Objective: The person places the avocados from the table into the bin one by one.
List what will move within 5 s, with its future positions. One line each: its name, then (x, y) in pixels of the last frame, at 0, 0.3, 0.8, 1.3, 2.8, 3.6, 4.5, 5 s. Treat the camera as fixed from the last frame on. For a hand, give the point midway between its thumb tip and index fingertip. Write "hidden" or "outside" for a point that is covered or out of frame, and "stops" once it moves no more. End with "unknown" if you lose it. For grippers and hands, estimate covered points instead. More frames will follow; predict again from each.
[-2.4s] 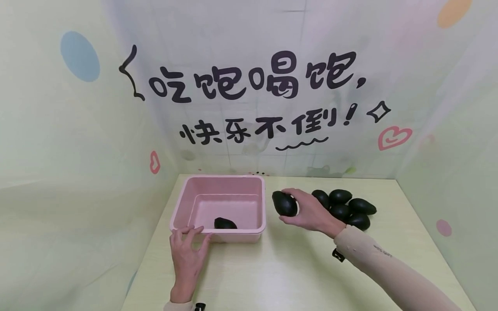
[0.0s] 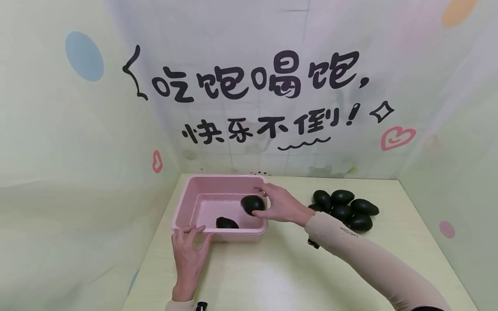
right hand: (245, 199) (250, 198) (260, 195) (272, 193) (303, 199) (309, 206) (308, 210) (305, 212)

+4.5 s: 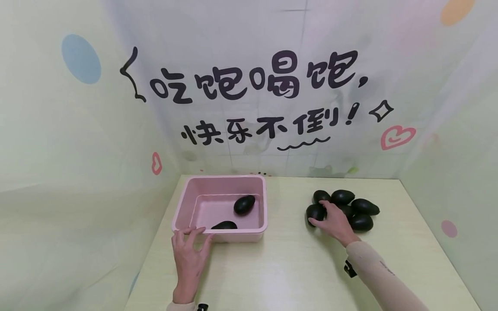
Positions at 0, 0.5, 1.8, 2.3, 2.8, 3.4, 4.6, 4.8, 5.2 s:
dark green avocado: (315, 215) (313, 216) (316, 215) (313, 213) (307, 211) (300, 208) (291, 207) (290, 207) (284, 206)
right hand: (308, 210) (305, 212) (307, 214) (304, 213) (298, 211) (292, 208) (283, 206) (282, 207) (276, 206)

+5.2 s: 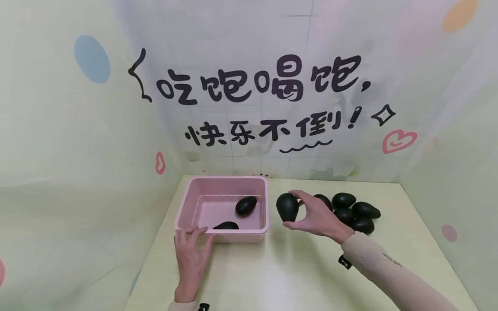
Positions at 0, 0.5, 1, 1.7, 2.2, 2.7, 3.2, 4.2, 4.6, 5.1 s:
dark green avocado: (287, 207) (280, 206) (273, 206) (267, 204) (263, 204) (256, 204) (240, 217) stops
right hand: (279, 207) (271, 207) (265, 207) (258, 206) (253, 205) (247, 204) (253, 200) (266, 199) (273, 197) (282, 196)

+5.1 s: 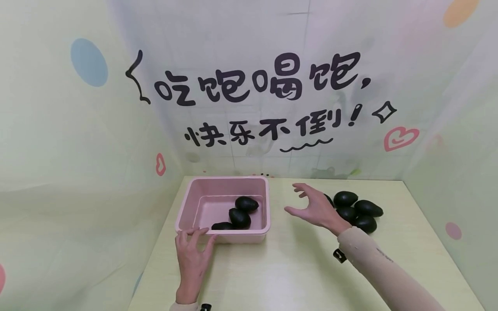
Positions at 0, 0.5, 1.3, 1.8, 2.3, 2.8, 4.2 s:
right hand: (282, 196) (290, 196) (299, 199) (306, 203) (315, 207) (324, 210) (348, 217)

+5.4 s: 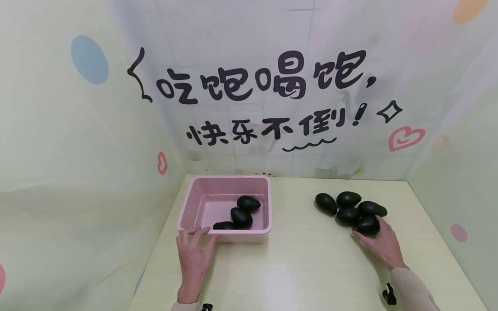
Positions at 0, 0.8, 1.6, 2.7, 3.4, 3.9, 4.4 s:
dark green avocado: (366, 225) (368, 226) (367, 223) (356, 218) (349, 213) (344, 210) (338, 208)
right hand: (357, 224) (359, 224) (358, 222) (347, 215) (339, 210) (335, 208) (329, 206)

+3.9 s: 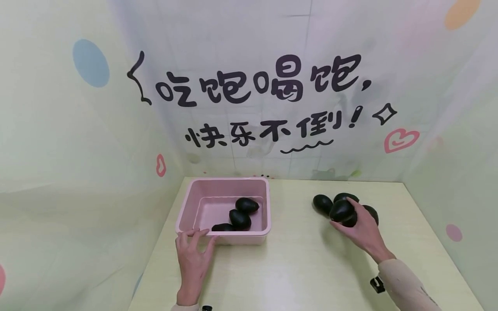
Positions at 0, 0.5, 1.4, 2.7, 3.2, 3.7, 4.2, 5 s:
dark green avocado: (342, 211) (335, 208) (329, 208) (307, 212) (300, 213) (288, 215) (279, 213) (260, 211)
right hand: (332, 209) (326, 207) (318, 208) (297, 213) (290, 214) (279, 216) (269, 214) (249, 212)

